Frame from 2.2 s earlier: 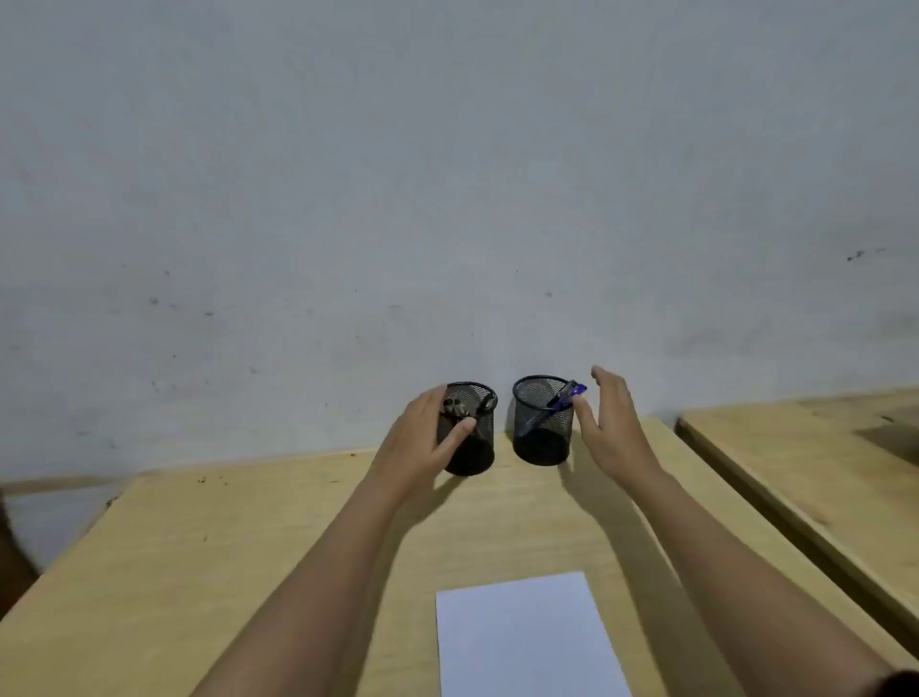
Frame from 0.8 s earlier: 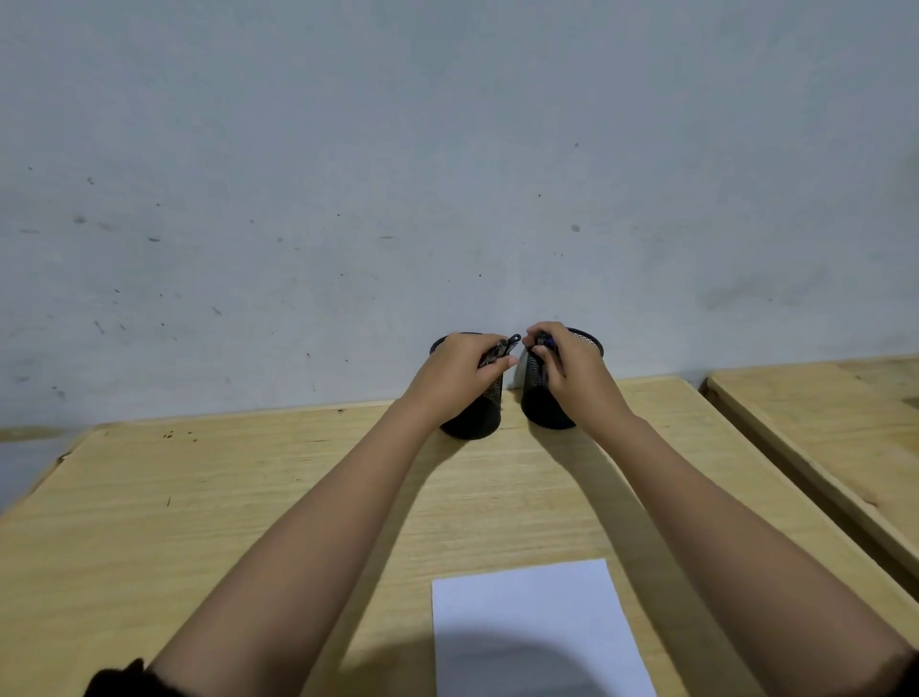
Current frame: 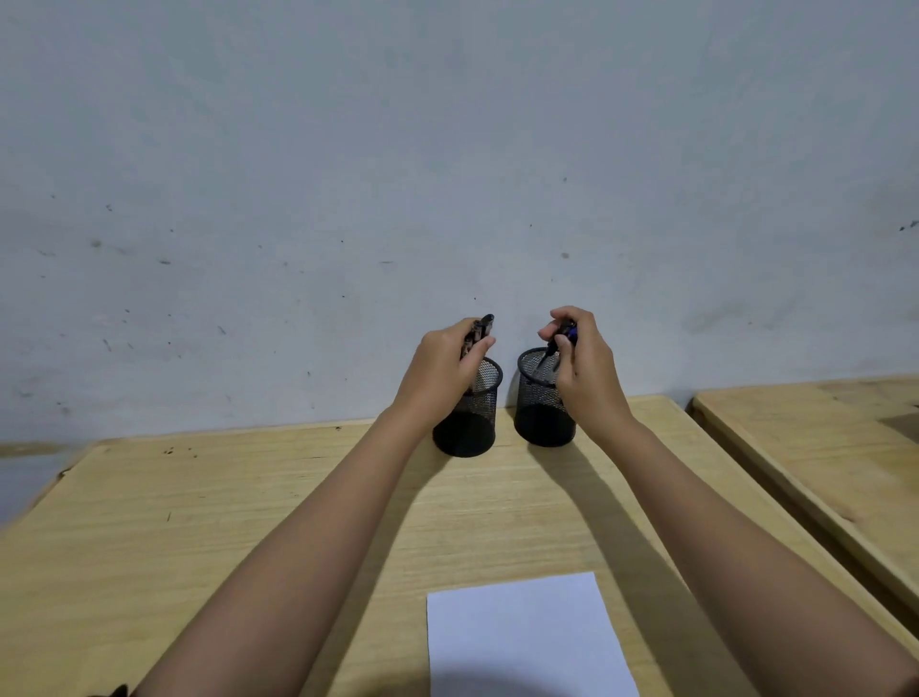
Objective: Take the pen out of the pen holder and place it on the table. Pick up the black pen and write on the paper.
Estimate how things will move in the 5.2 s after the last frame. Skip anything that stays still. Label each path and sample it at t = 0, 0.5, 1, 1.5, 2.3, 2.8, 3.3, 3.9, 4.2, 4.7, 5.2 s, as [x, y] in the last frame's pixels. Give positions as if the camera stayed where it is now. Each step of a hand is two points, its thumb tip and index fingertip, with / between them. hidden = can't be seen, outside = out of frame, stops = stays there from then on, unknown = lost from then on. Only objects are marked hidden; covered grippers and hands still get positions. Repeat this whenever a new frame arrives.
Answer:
black gel pen: hidden hidden hidden [401, 492] [386, 486] [404, 431] [493, 451] [540, 433] [586, 450] [544, 480] [544, 490]
bunch of blue and black pens: [557, 352] [569, 371] [563, 493] [563, 491] [572, 512] stops
clear pen cap with black clip: hidden hidden hidden hidden hidden [427, 518] [417, 548] [343, 547] [289, 578] [340, 589] [298, 688]
left hand: [488, 333]/[480, 340] [481, 345]/[482, 324] [457, 489]/[467, 476] [461, 508]/[458, 480] [380, 557]/[331, 494] [379, 556]/[330, 495] [404, 530]/[404, 508] [349, 520]/[362, 514] [306, 555]/[312, 556] [348, 558]/[347, 540] [460, 671]/[459, 580]
right hand: [566, 338]/[550, 315] [580, 350]/[556, 317] [525, 477]/[507, 445] [500, 501]/[495, 476] [404, 500]/[406, 485] [416, 454]/[413, 444] [449, 477]/[466, 457] [522, 429]/[515, 439] [554, 446]/[552, 453] [509, 478]/[506, 491] [502, 489]/[504, 495]

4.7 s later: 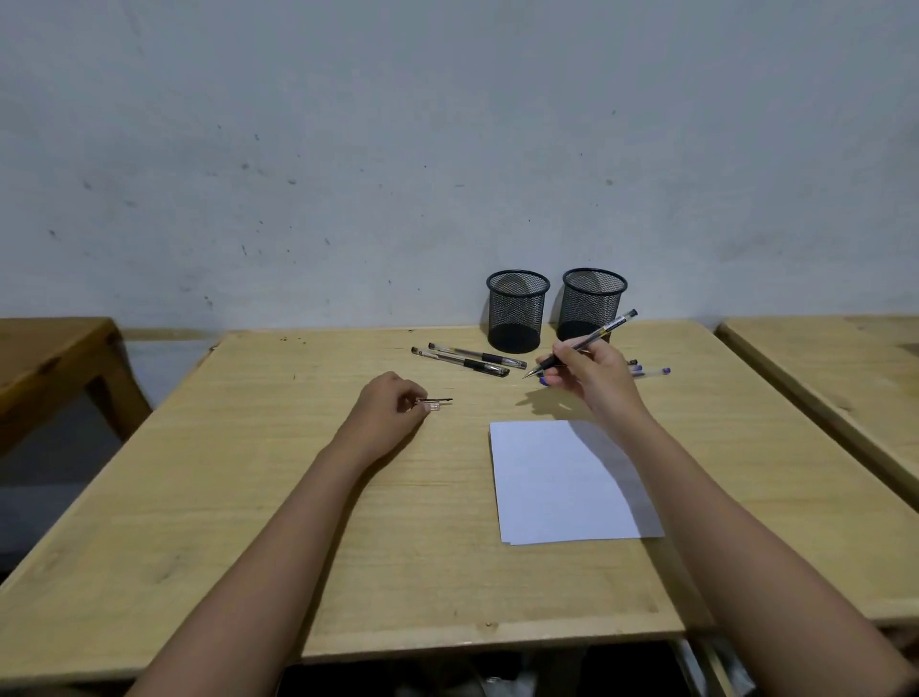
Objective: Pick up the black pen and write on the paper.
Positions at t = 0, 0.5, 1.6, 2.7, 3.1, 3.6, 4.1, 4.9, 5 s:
black gel pen: [582, 343] [581, 348] [543, 398] [532, 379] [532, 381] [533, 379] [549, 381] [555, 343] [554, 343]
left hand: [429, 402]/[427, 394] [516, 455]/[515, 410] [507, 482]/[486, 426] [507, 465]/[481, 410] [507, 466]/[481, 411] [506, 467]/[481, 412] [506, 465]/[482, 410] [434, 391]/[432, 388] [441, 390]/[440, 386]
right hand: [554, 343]/[552, 351] [549, 348]/[551, 352] [495, 421]/[505, 420] [490, 412]/[505, 402] [489, 409]/[507, 401] [491, 408]/[499, 401] [493, 392]/[515, 391] [506, 354]/[509, 346] [504, 355]/[508, 348]

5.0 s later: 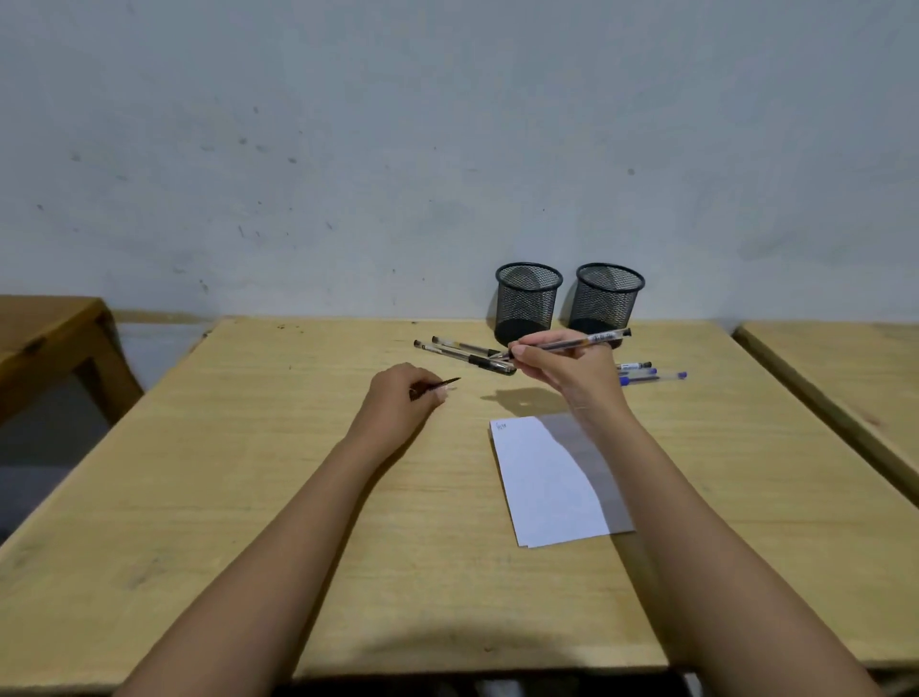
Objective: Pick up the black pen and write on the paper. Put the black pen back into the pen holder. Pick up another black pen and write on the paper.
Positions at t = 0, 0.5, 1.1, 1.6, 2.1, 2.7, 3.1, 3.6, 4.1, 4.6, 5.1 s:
black gel pen: [567, 343] [550, 355] [536, 341] [528, 308] [569, 254] [542, 275] [542, 293] [533, 293] stops
black gel pen: [465, 358] [465, 358] [465, 358] [465, 358] [465, 358] [465, 358] [465, 358] [465, 358] [457, 352] [462, 313] [538, 315]
clear pen cap with black clip: [437, 385] [470, 376] [478, 342] [519, 242] [591, 209] [558, 231] hidden hidden hidden hidden hidden
left hand: [444, 388]/[443, 384] [485, 386]/[484, 366] [475, 352]/[473, 334] [512, 261]/[503, 240] [535, 295]/[517, 274] [525, 303]/[507, 272] [527, 303]/[504, 272] [459, 331]/[441, 307] [422, 388]/[403, 364] [427, 383]/[407, 392] [484, 354]/[490, 337]
right hand: [513, 354]/[518, 346] [502, 366]/[506, 359] [529, 338]/[525, 335] [527, 346]/[527, 327] [546, 260]/[552, 256] [515, 276]/[530, 278] [527, 274]/[533, 267] [544, 279]/[541, 268] [471, 354]/[466, 353] [460, 328]/[461, 316] [507, 332]/[515, 320]

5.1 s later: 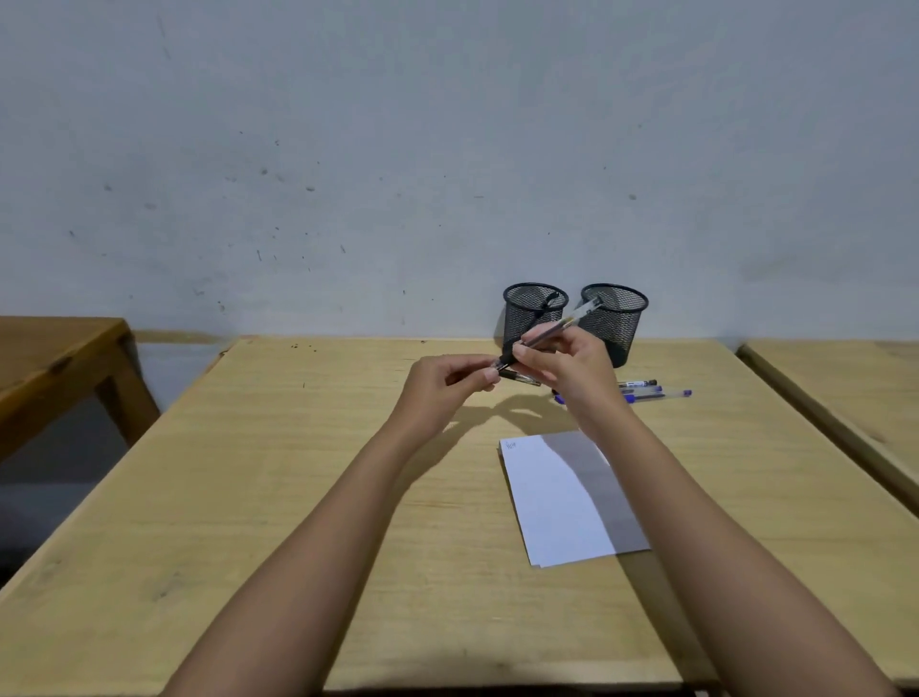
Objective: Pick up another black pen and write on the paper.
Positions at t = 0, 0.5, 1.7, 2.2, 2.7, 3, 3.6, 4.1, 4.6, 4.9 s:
black gel pen: [546, 335] [509, 340] [590, 368] [569, 390] [578, 387] [581, 405] [561, 402] stops
clear pen cap with black clip: [498, 366] [456, 369] [424, 407] stops
left hand: [493, 373]/[499, 356] [458, 368]/[469, 364] [427, 403]/[427, 397] [432, 402]/[428, 384] [496, 417]/[493, 390] [528, 470]/[513, 424] [521, 476]/[499, 420] stops
right hand: [516, 352]/[523, 340] [486, 351]/[491, 344] [553, 365]/[570, 372] [512, 395]/[522, 396] [514, 392]/[532, 388] [520, 411]/[549, 409] [513, 424]/[537, 419] [510, 425]/[531, 421] [514, 426]/[530, 416] [515, 424]/[536, 421]

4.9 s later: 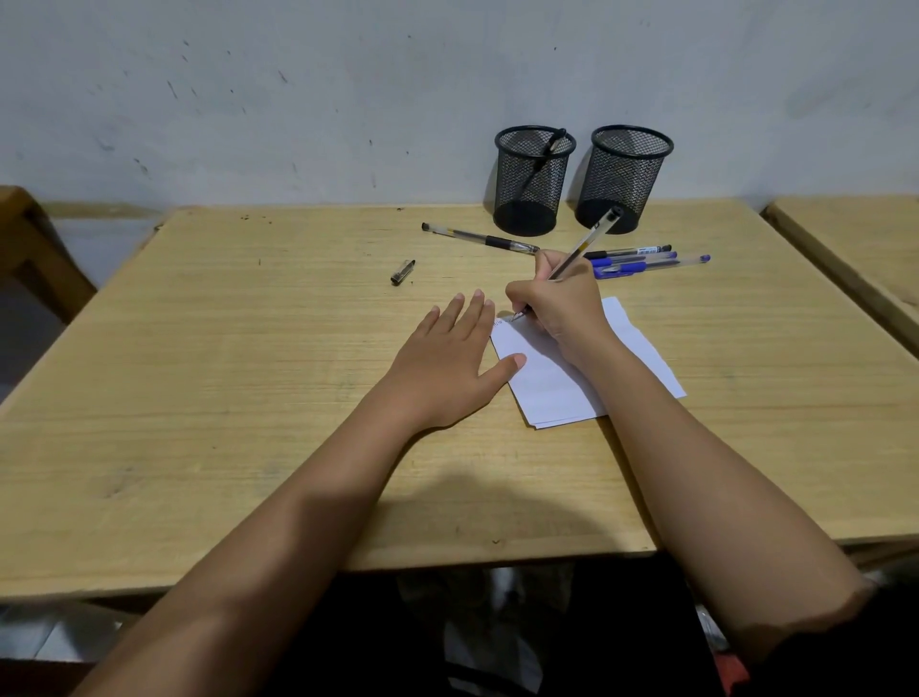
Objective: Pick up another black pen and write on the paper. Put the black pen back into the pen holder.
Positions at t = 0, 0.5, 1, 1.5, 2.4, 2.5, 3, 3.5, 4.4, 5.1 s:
black gel pen: [566, 264] [569, 264] [592, 240] [590, 195] [615, 190] [635, 190] [619, 196] [633, 203] [586, 149] [583, 101]
clear pen cap with black clip: [402, 273] [402, 273] [402, 273] [406, 267] [507, 208] [518, 203] [532, 204] [552, 210] [581, 69] [619, 61]
left hand: [516, 353]/[492, 294] [517, 351]/[492, 293] [520, 348]/[495, 289] [413, 269]/[397, 288] [506, 226]/[504, 205] [506, 224]/[503, 205] [520, 220]/[525, 203] [541, 222]/[544, 205] [558, 75]/[551, 58] [539, 174]/[508, 131]
right hand: [509, 297]/[534, 291] [513, 294]/[542, 289] [533, 244]/[537, 233] [532, 208]/[533, 199] [551, 193]/[552, 188] [567, 186]/[567, 186] [558, 202]/[563, 195] [566, 215]/[574, 202] [567, 196]/[580, 172] [562, 112]/[567, 103]

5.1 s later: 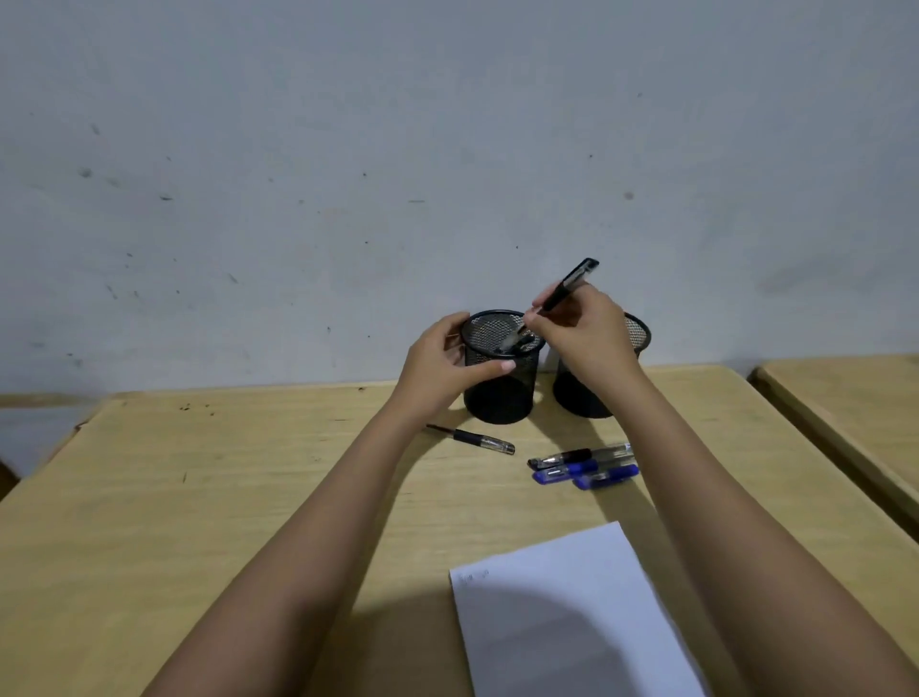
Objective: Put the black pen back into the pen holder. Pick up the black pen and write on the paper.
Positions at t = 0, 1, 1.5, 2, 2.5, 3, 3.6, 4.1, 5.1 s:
black gel pen: [549, 305] [511, 353] stops
black gel pen: [462, 437] [462, 437] [436, 431] [464, 404] [624, 397] [589, 456] [582, 498] [555, 501] [549, 492]
clear pen cap with black clip: hidden hidden hidden [436, 464] [366, 442] [402, 494] [410, 510] stops
left hand: [507, 367]/[473, 317] [417, 461]/[398, 436] [400, 489]/[376, 441] [398, 461]/[390, 457] [381, 452]/[384, 426] [411, 494]/[416, 476] [435, 509]/[434, 479] [475, 606]/[469, 536] [472, 611]/[464, 525]
right hand: [527, 310]/[532, 301] [501, 424]/[492, 420] [452, 432]/[440, 435] [444, 424]/[450, 405] [583, 390]/[602, 386] [543, 438]/[576, 449] [492, 500]/[513, 496] [475, 503]/[502, 497] [481, 522]/[513, 521]

